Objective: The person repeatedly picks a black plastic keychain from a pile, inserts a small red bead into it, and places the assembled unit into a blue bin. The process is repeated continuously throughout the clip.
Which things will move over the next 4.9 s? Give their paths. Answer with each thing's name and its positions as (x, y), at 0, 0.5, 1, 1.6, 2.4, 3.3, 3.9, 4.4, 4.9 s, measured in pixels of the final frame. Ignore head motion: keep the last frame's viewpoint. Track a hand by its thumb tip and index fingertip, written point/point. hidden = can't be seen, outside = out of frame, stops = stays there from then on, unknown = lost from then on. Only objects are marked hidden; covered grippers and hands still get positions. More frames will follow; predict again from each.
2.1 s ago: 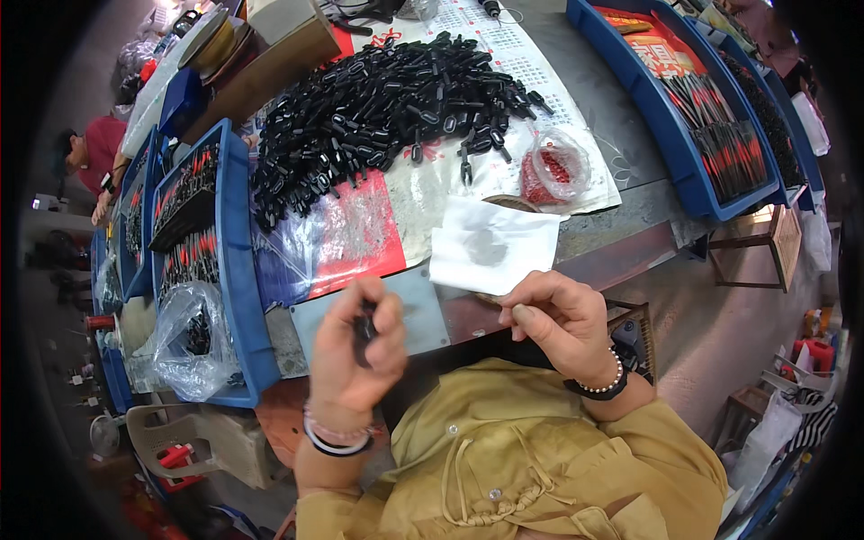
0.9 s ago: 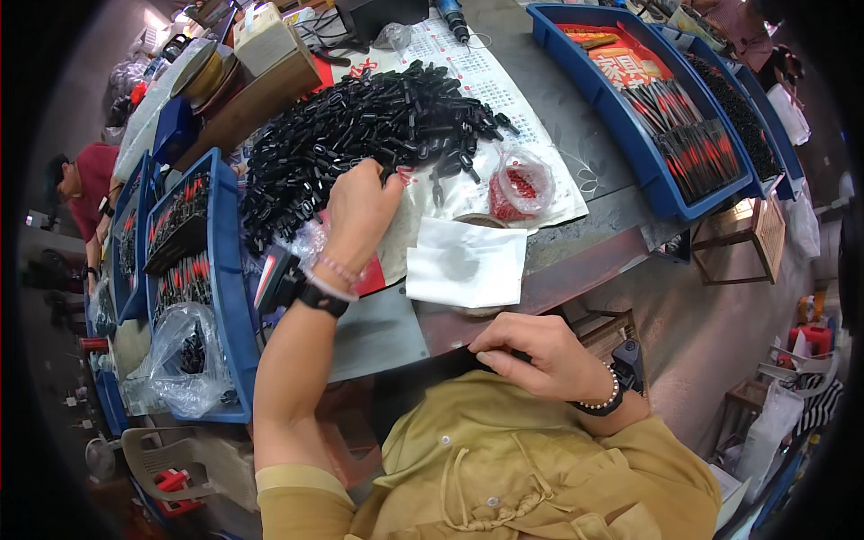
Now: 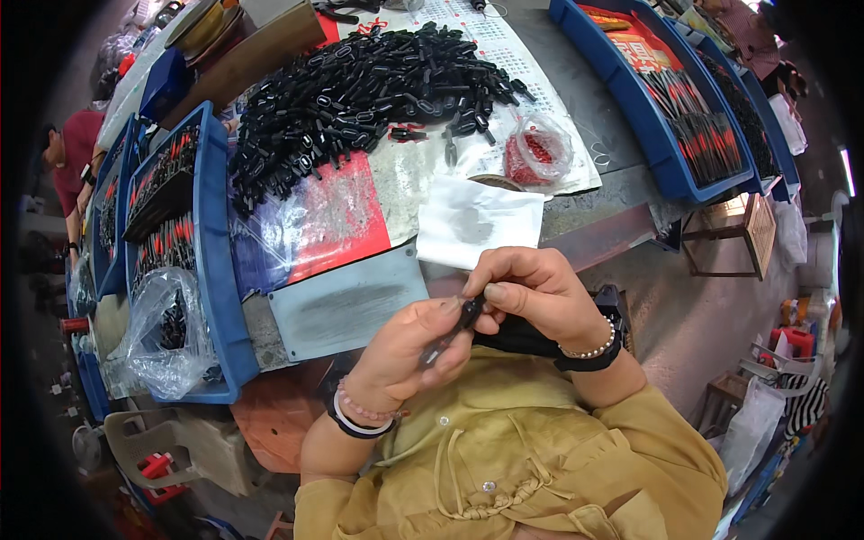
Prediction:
black plastic keychain pieces: (455, 329) (431, 349) (417, 332) (426, 326) (440, 318) (449, 255) (469, 236) (474, 305) (458, 321)
left hand: (448, 298)/(490, 329) (433, 335)/(449, 328) (418, 330)/(427, 326) (425, 337)/(440, 320) (447, 323)/(461, 306) (461, 263)/(458, 240) (465, 245)/(474, 222) (467, 318)/(455, 302) (460, 330)/(447, 321)
right hand: (490, 293)/(470, 294) (517, 212)/(509, 205) (508, 147)/(511, 144) (513, 148)/(519, 146) (543, 168)/(543, 165) (545, 271)/(540, 267) (553, 265)/(545, 260) (502, 278)/(490, 276) (493, 312)/(490, 297)

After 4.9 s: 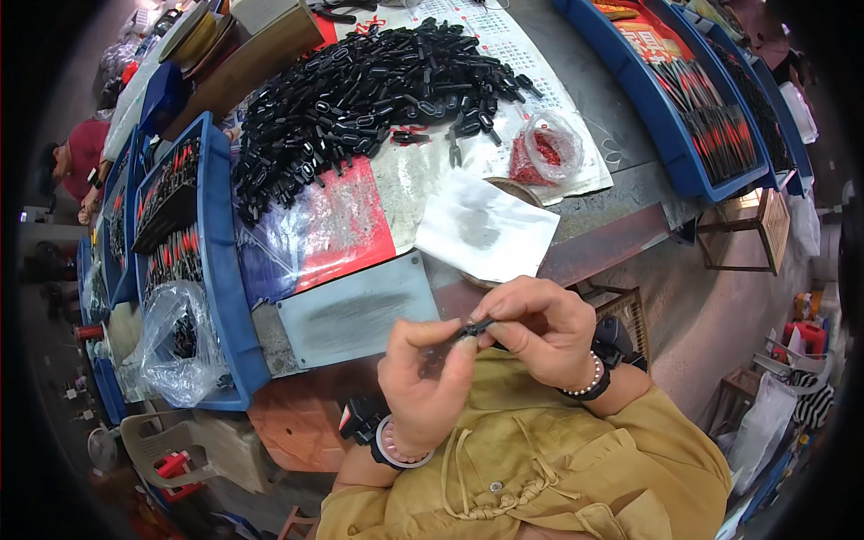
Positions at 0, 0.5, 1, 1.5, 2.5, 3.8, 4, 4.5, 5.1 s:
black plastic keychain pieces: (463, 333) (471, 340) (470, 333) (462, 333) (395, 352) (418, 183) (414, 231) (449, 300) (461, 284)
left hand: (466, 341)/(452, 332) (487, 352)/(470, 323) (471, 346)/(459, 325) (460, 341)/(448, 325) (371, 305)/(392, 321) (436, 194)/(428, 202) (434, 238)/(427, 238) (460, 310)/(469, 294) (472, 288)/(474, 272)
right hand: (498, 325)/(494, 310) (489, 332)/(494, 322) (487, 330)/(483, 323) (479, 341)/(474, 330) (545, 263)/(545, 249) (545, 160)/(546, 159) (542, 156)/(544, 155) (555, 140)/(553, 127) (564, 128)/(568, 125)

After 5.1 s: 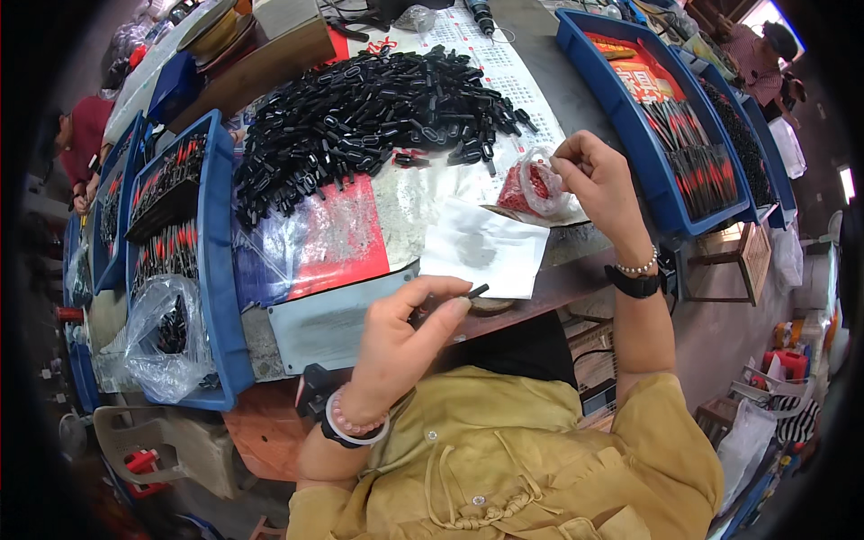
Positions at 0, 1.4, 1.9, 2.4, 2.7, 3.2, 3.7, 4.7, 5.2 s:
black plastic keychain pieces: (452, 301) (452, 321) (451, 357) (454, 356) (450, 352) (446, 353) (407, 358) hidden hidden
left hand: (462, 306)/(464, 291) (450, 330)/(444, 316) (467, 365)/(451, 336) (464, 366)/(451, 340) (453, 367)/(439, 345) (443, 367)/(433, 352) (393, 346)/(402, 337) (218, 367)/(212, 355) (333, 195)/(327, 180)
right hand: (556, 163)/(560, 160) (489, 301)/(475, 293) (470, 345)/(469, 332) (468, 352)/(467, 342) (474, 346)/(470, 334) (462, 357)/(457, 349) (438, 350)/(423, 344) (288, 361)/(273, 354) (458, 370)/(450, 368)

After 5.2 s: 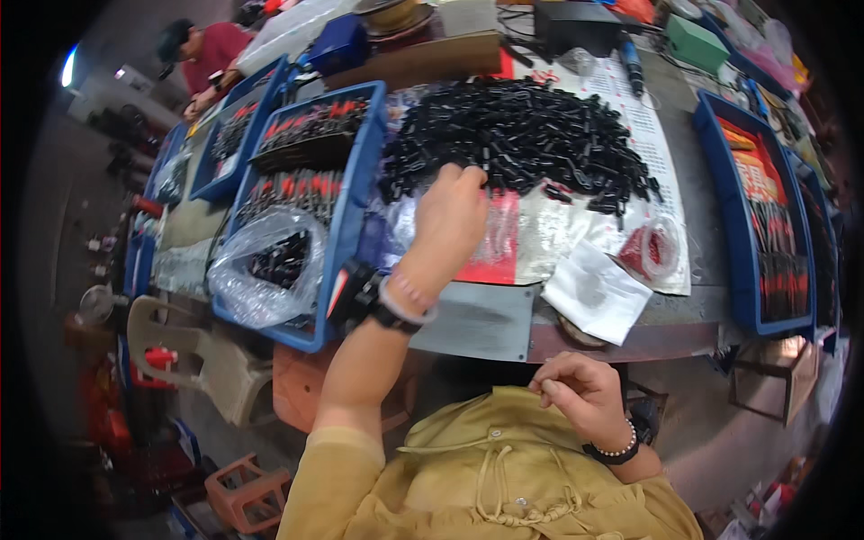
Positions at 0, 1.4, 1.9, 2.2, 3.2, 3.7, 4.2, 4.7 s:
black plastic keychain piece: hidden (538, 334) (544, 371) (533, 382) (542, 363) (543, 363) (548, 369) (549, 378)
left hand: (482, 200)/(479, 184) (521, 334)/(514, 312) (532, 384)/(531, 363) (529, 394)/(540, 366) (535, 377)/(545, 366) (539, 378)/(548, 361) (543, 385)/(546, 366) (546, 394)/(537, 382)
right hand: (545, 385)/(538, 382) (545, 367)/(553, 333) (548, 376)/(547, 364) (600, 341)/(600, 332) (671, 246)/(673, 241) (686, 238)/(687, 238) (559, 344)/(563, 342) (561, 370)/(566, 364)

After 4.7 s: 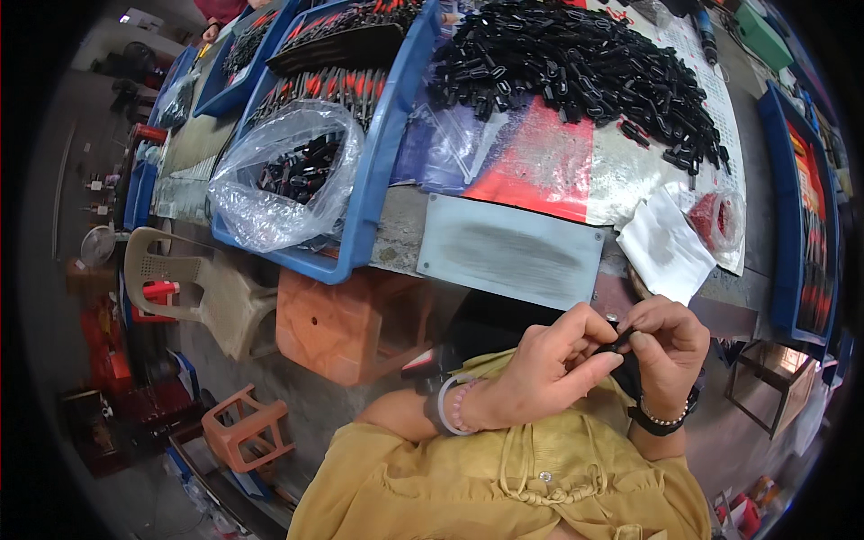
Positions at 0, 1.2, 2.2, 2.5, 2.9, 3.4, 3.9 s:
black plastic keychain piece: (618, 340) (629, 314) (620, 328) (621, 327) (621, 338) (617, 340) (621, 329)
left hand: (612, 358)/(604, 342) (615, 334)/(621, 298) (601, 346)/(610, 318) (606, 342)/(606, 316) (604, 351)/(608, 323) (601, 357)/(613, 320) (605, 347)/(610, 309)
right hand: (634, 333)/(639, 327) (633, 320)/(647, 312) (655, 300)/(657, 294) (648, 310)/(653, 307) (642, 326)/(645, 318) (630, 342)/(642, 330) (625, 327)/(639, 323)

